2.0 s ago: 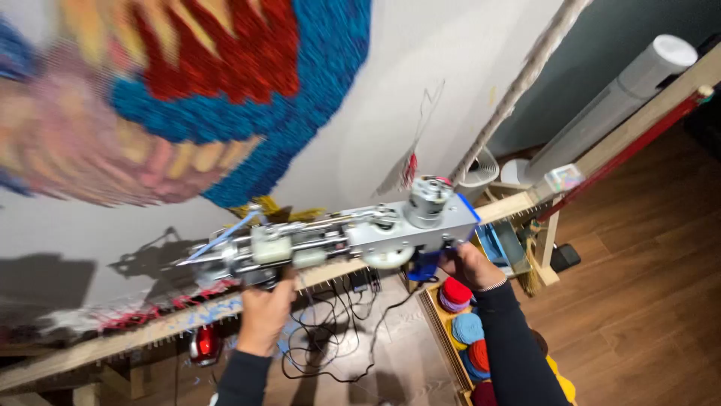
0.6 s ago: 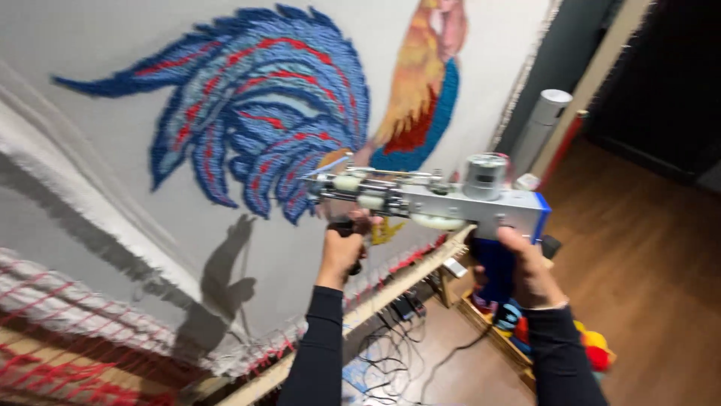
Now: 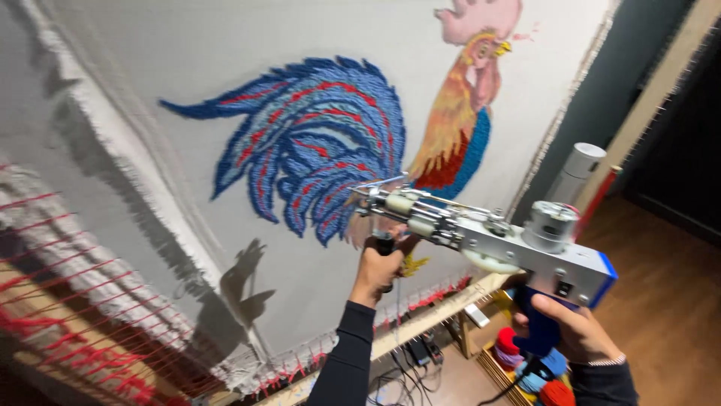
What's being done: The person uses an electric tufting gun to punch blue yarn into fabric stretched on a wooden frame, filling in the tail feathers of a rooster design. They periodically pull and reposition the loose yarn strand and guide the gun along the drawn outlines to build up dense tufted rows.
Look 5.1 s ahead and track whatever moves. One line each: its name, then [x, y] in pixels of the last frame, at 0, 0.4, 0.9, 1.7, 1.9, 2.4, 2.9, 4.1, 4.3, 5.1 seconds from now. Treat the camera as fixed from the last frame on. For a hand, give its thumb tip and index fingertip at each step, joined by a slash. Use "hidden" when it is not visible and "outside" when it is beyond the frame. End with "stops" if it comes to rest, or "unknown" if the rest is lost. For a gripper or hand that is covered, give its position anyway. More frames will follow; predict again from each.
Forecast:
silver and blue tufting gun: [487, 245] [507, 243] [509, 242] [524, 214] [520, 195] [509, 173] [498, 164] [502, 164] [502, 164] [497, 158]
blue yarn strand: [399, 299] [430, 300] [428, 297] [435, 283] [430, 276] [418, 255] [418, 246] stops
left hand: [404, 246]/[406, 235] [426, 243]/[434, 230] [436, 239]/[437, 236] [436, 218]/[434, 219] [431, 199]/[435, 202] [422, 178]/[423, 188] [418, 171]/[420, 177] stops
right hand: [540, 299]/[526, 293] [564, 300]/[533, 300] [561, 298]/[533, 295] [582, 275]/[544, 276] [577, 255]/[533, 255] [566, 233]/[524, 234] [555, 223]/[516, 224] [559, 224]/[520, 228] [558, 223]/[519, 228] [555, 217]/[517, 221]

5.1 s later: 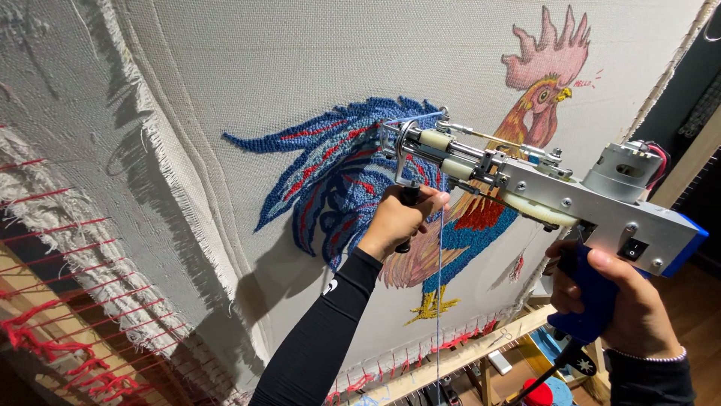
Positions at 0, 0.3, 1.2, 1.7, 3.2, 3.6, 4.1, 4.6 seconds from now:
silver and blue tufting gun: [530, 187] [523, 184] [477, 185] [457, 179] [457, 183] [460, 169] [462, 169] [538, 188]
blue yarn strand: [439, 276] [437, 277] [416, 263] [409, 266] [428, 251] [435, 243] [422, 243] [429, 277]
left hand: [444, 197]/[443, 203] [443, 196]/[444, 201] [409, 179]/[408, 179] [405, 177]/[404, 179] [408, 170]/[403, 164] [408, 167]/[401, 162] [409, 167]/[406, 176] [437, 191]/[427, 212]
right hand: [596, 254]/[549, 255] [587, 252]/[547, 256] [506, 256]/[516, 222] [496, 265]/[497, 236] [536, 247]/[529, 208] [538, 231]/[530, 187] [546, 225]/[538, 181] [643, 262]/[639, 262]

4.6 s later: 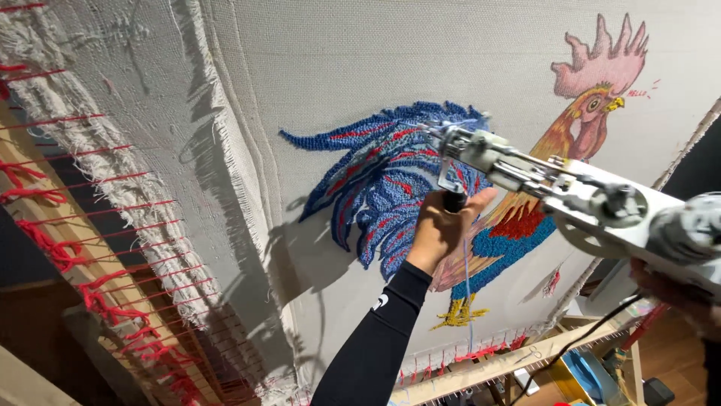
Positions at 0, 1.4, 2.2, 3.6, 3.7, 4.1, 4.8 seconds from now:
silver and blue tufting gun: [591, 203] [392, 240] [346, 295] [355, 295] stops
blue yarn strand: [467, 282] [350, 344] [308, 355] [317, 365] stops
left hand: [484, 197]/[471, 217] [329, 269]/[340, 273] [283, 307]/[285, 310] [293, 308]/[294, 311] stops
right hand: [704, 293]/[698, 292] [538, 163]/[491, 156] [387, 173]/[394, 136] [390, 133]/[399, 132] [390, 136]/[401, 133] [408, 150]/[416, 144] [403, 164]/[403, 139]

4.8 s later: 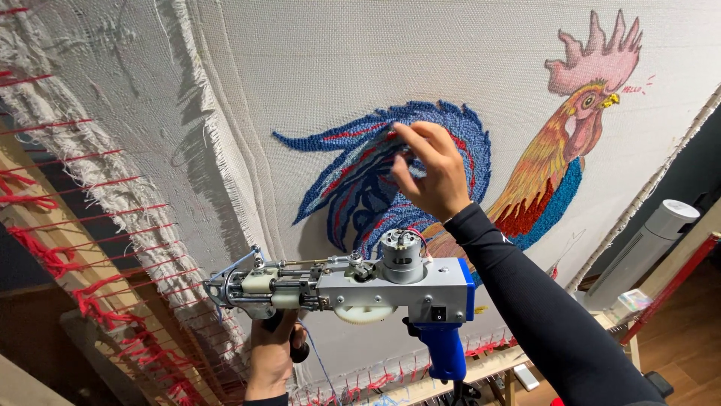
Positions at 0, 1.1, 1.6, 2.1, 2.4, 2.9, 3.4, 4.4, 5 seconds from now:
silver and blue tufting gun: [354, 292] [432, 260] [484, 262] [505, 264] [515, 262] [527, 258] [527, 247] [518, 225] [518, 212]
blue yarn strand: [320, 363] [358, 340] [394, 340] [412, 337] [415, 333] [413, 337] [415, 332] [408, 327] [407, 316]
left hand: [294, 309]/[291, 304] [360, 275]/[367, 278] [403, 267]/[408, 269] [421, 263]/[422, 268] [428, 266]/[425, 269] [429, 260]/[437, 262] [426, 251]/[433, 253] [422, 232]/[425, 238] [418, 227]/[424, 230]
right hand: [400, 156]/[401, 130] [491, 302]/[472, 312] [550, 314]/[508, 315] [581, 324]/[537, 320] [589, 325]/[542, 316] [604, 322]/[551, 315] [604, 309]/[547, 307] [603, 289]/[541, 291] [605, 275]/[543, 279]

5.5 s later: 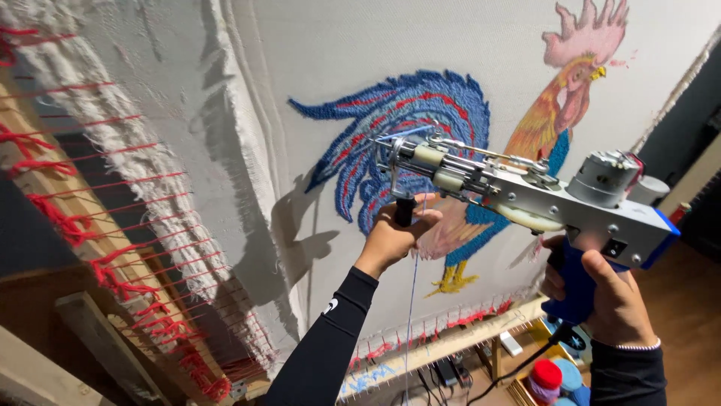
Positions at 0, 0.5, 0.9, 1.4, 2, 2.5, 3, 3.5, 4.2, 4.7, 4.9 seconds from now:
silver and blue tufting gun: [520, 197] [539, 252] [457, 259] [445, 273] [422, 270] [447, 256] [507, 238] [530, 189] [523, 171] [521, 166] [519, 163]
blue yarn strand: [411, 293] [426, 325] [474, 341] [445, 369] [408, 378] [397, 347] [400, 335] [413, 310] [395, 301] stops
left hand: [434, 215]/[433, 199] [447, 241]/[453, 242] [381, 247]/[384, 253] [384, 284]/[389, 278] [378, 292]/[383, 290] [393, 277]/[399, 273] [426, 244]/[433, 245] [436, 201]/[443, 196] [424, 182]/[435, 177] stops
right hand: [594, 255]/[563, 234] [457, 316]/[435, 291] outside [716, 326]/[710, 322] [564, 294]/[549, 283] [598, 349]/[535, 318] [573, 297]/[541, 292] [597, 249]/[558, 254] [584, 232]/[557, 236] [580, 230]/[555, 234] [578, 226]/[554, 232]

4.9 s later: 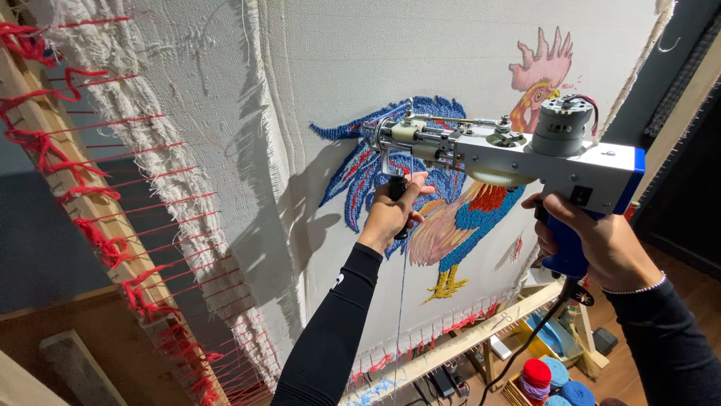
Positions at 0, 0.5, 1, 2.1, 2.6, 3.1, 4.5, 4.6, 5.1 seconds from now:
silver and blue tufting gun: [496, 158] [475, 149] [446, 156] [440, 147] [472, 161] [539, 168] [493, 155] stops
blue yarn strand: [401, 288] [398, 282] [379, 271] [389, 251] [371, 260] [412, 278] [392, 286] stops
left hand: [419, 178]/[425, 176] [409, 168]/[418, 166] [390, 166]/[391, 160] [394, 157]/[394, 149] [400, 168]/[402, 177] [441, 174]/[435, 185] [415, 195]/[414, 200] [419, 189]/[411, 198] [421, 185]/[417, 194]
right hand: [546, 198]/[529, 208] [511, 202]/[520, 196] [524, 203]/[511, 160] [524, 187]/[510, 145] [537, 198]/[521, 175] [584, 220]/[551, 216] [535, 196]/[524, 195] stops

